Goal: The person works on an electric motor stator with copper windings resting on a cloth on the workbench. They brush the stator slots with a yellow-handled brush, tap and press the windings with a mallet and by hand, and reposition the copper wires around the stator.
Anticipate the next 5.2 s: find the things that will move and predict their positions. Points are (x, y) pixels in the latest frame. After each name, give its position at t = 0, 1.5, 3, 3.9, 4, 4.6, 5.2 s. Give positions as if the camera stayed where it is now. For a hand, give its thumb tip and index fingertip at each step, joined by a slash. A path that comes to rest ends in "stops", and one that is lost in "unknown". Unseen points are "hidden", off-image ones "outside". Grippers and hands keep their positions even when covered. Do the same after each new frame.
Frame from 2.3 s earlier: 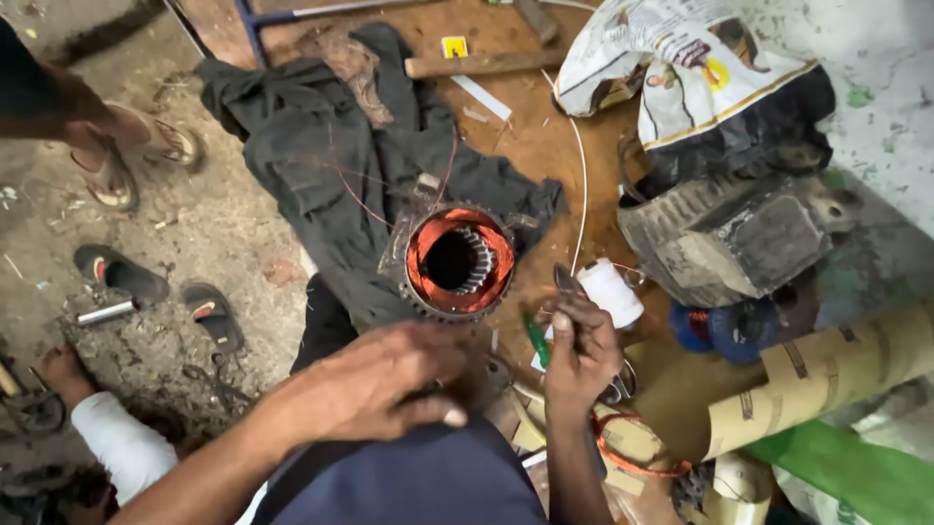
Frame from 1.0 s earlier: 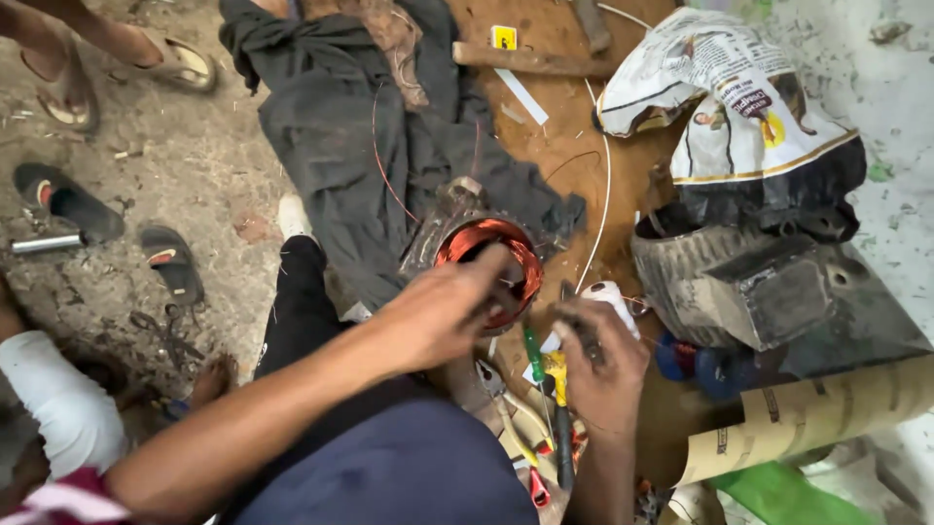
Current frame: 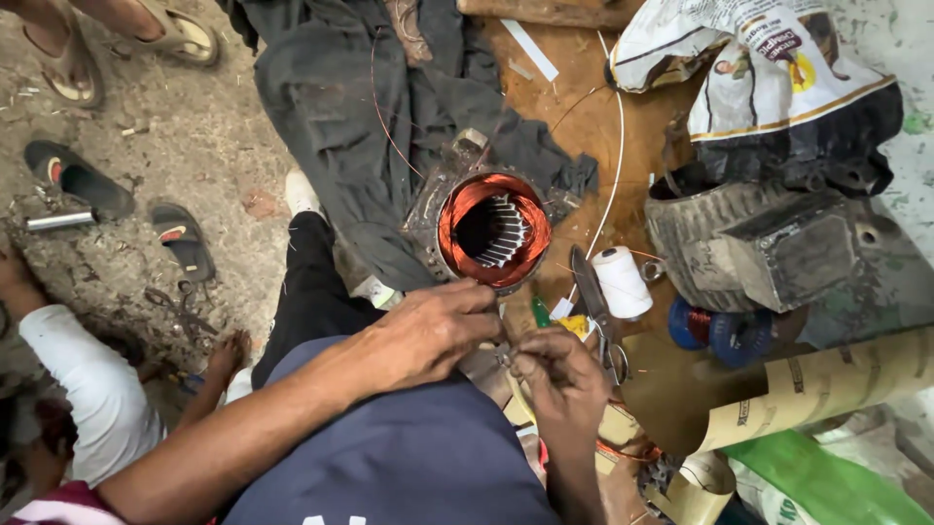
left hand: (473, 347)/(496, 335) (490, 339)/(488, 312) (463, 259)/(427, 155) (627, 212)/(614, 239) (667, 219)/(641, 255) (525, 295)/(530, 172) (582, 182)/(567, 229)
right hand: (517, 362)/(525, 344) (497, 366)/(504, 368) (534, 319)/(597, 262) (569, 349)/(619, 288) (497, 331)/(589, 254) (577, 228)/(551, 245) (600, 360)/(612, 345)

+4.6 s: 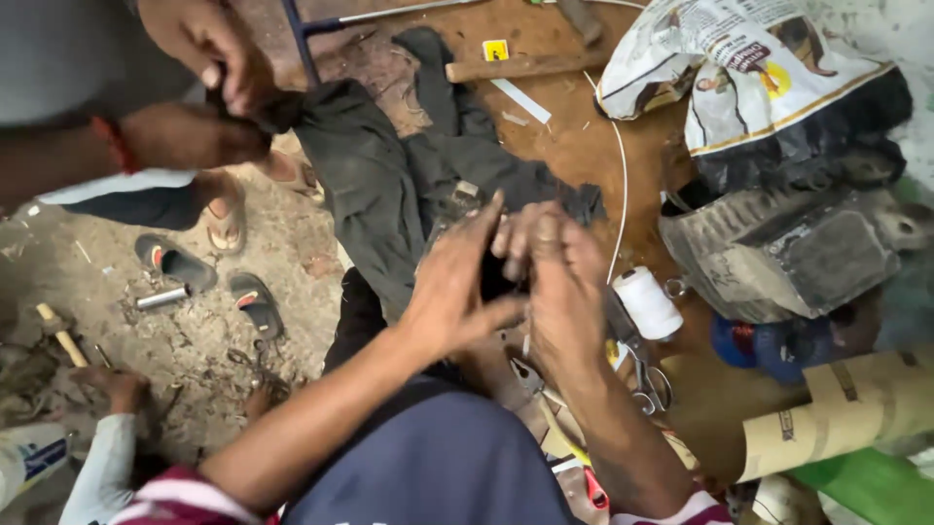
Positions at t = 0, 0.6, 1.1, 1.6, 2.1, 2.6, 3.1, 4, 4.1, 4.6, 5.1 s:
motor stator with copper windings: (493, 270) (493, 270) (493, 270) (493, 270) (493, 270) (493, 270) (471, 325) (441, 339) (438, 339) (435, 340) (429, 339)
large metal scissors: (642, 367) (642, 367) (638, 344) stops
left hand: (524, 315)/(498, 204) (534, 203)/(537, 246) (365, 299)/(351, 172) (499, 282)/(507, 269) (429, 251)/(448, 257) (327, 222)/(386, 183) (485, 296)/(517, 264) (460, 314)/(502, 305) (458, 310)/(499, 299) (451, 314)/(487, 302) (451, 309)/(490, 292)
right hand: (563, 241)/(544, 262) (636, 364)/(646, 346) (605, 370)/(623, 352) (609, 393)/(625, 379) (573, 383)/(608, 384) (575, 390)/(612, 377) (512, 334)/(544, 312) (471, 332)/(507, 320) (471, 333)/(501, 323) (476, 333)/(487, 333) (471, 327)/(491, 323)

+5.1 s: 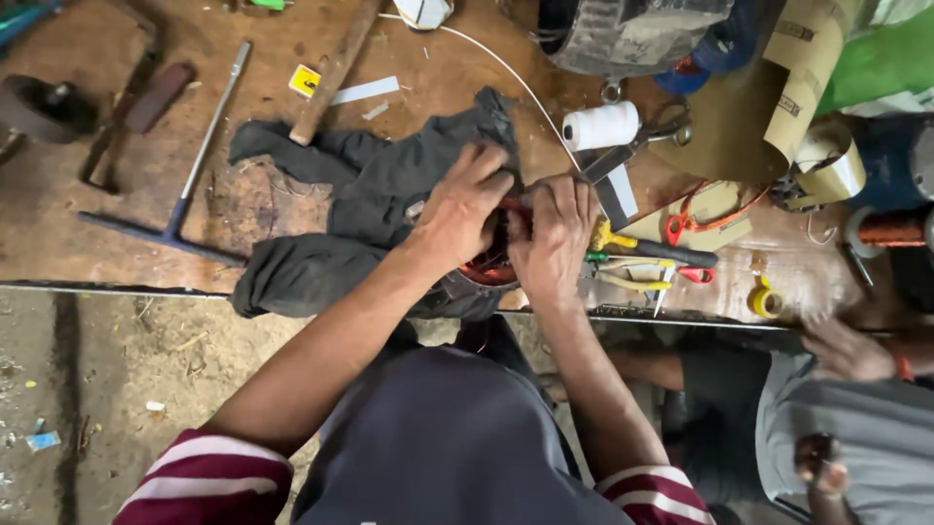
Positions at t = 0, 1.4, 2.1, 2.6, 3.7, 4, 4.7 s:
motor stator with copper windings: (493, 251) (495, 219) stops
yellow mallet with black grip: (649, 248) (658, 214) (600, 221) (612, 193) (555, 209) (551, 218) (625, 184)
left hand: (488, 218)/(507, 178) (496, 191)/(510, 166) (498, 191)/(506, 165) (489, 201)/(502, 161) (489, 184)/(499, 164) (492, 181)/(500, 166) (498, 196)/(502, 163)
right hand: (516, 216)/(529, 198) (653, 244)/(664, 213) (617, 236)/(606, 209) (612, 214)/(602, 184) (587, 236)/(565, 196) (577, 239)/(556, 195) (608, 212)/(611, 156)

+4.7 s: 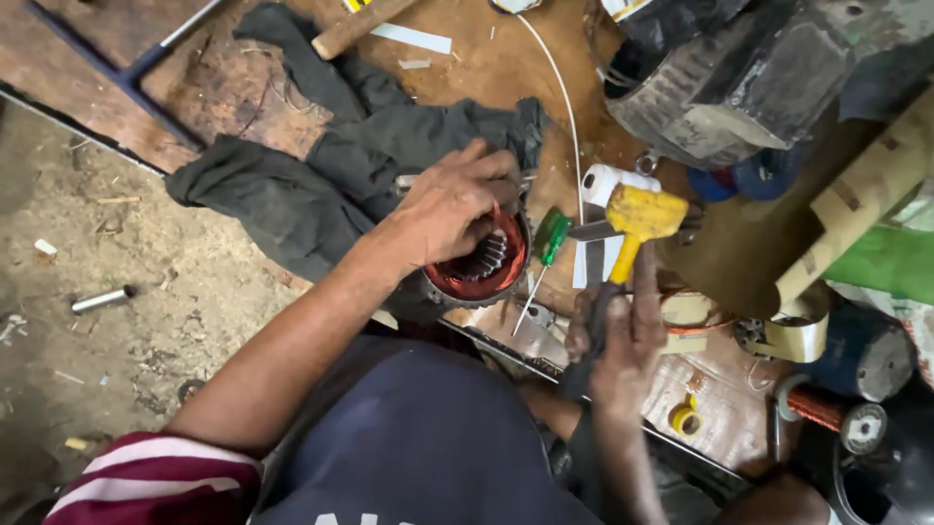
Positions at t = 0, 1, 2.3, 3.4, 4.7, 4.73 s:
motor stator with copper windings: (476, 255) (474, 256) (469, 252) (476, 251) (422, 247) (422, 247)
yellow mallet with black grip: (616, 280) (573, 314) (576, 271) (573, 260) (568, 268) (568, 268)
left hand: (487, 236)/(505, 206) (490, 232)/(511, 217) (476, 223)/(511, 153) (476, 219)/(495, 168) (363, 311)/(364, 295) (360, 308)/(362, 292)
right hand: (588, 299)/(611, 244) (556, 328)/(563, 300) (567, 301)/(573, 257) (563, 291)/(569, 237) (540, 324)/(521, 323) (544, 342)/(529, 336)

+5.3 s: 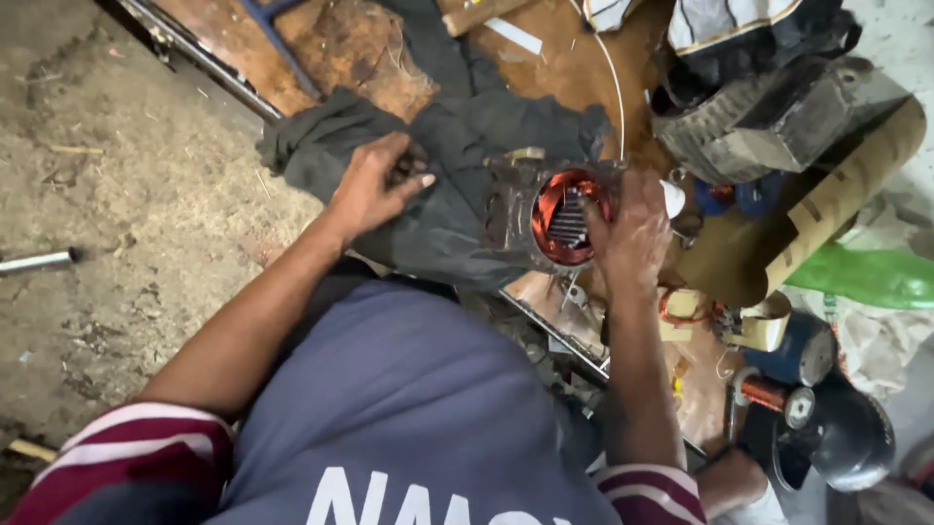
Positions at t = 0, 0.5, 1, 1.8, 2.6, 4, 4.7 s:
motor stator with copper windings: (566, 217) (557, 216) (556, 215) (554, 210) (534, 195) (543, 182) (550, 178)
dark grey cloth: (438, 175) (430, 173) (432, 168) (435, 155) (421, 146) (398, 152) (398, 152)
left hand: (425, 179)/(413, 161) (417, 182)/(410, 163) (415, 178)/(408, 161) (429, 195)/(409, 177) (514, 125)/(500, 104) (529, 238)/(542, 197) (527, 242)/(547, 191)
right hand: (577, 204)/(624, 175) (576, 206)/(612, 178) (576, 201)/(600, 188) (566, 201)/(603, 183) (598, 236)/(576, 209) (601, 286)/(588, 278) (561, 233)/(553, 188)

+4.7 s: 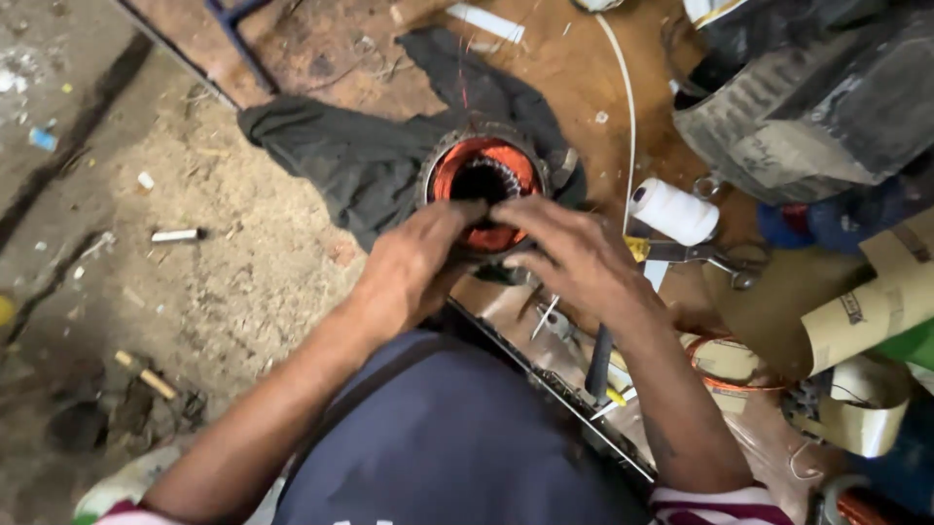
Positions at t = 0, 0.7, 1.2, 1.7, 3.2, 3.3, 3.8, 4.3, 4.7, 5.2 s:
left hand: (465, 261)/(482, 204) (487, 261)/(456, 195) (511, 98)/(495, 94) (503, 91)/(491, 79) (445, 210)/(437, 200) (444, 225)/(435, 224) (438, 264)/(433, 260) (284, 303)/(267, 291) (463, 224)/(462, 206) (426, 266)/(411, 235)
right hand: (515, 255)/(501, 202) (510, 245)/(498, 211) (503, 240)/(492, 219) (505, 212)/(499, 199) (477, 243)/(473, 225) (479, 243)/(472, 223) (504, 279)/(496, 265) (510, 320)/(514, 302) (526, 184)/(501, 161) (675, 105)/(672, 103)

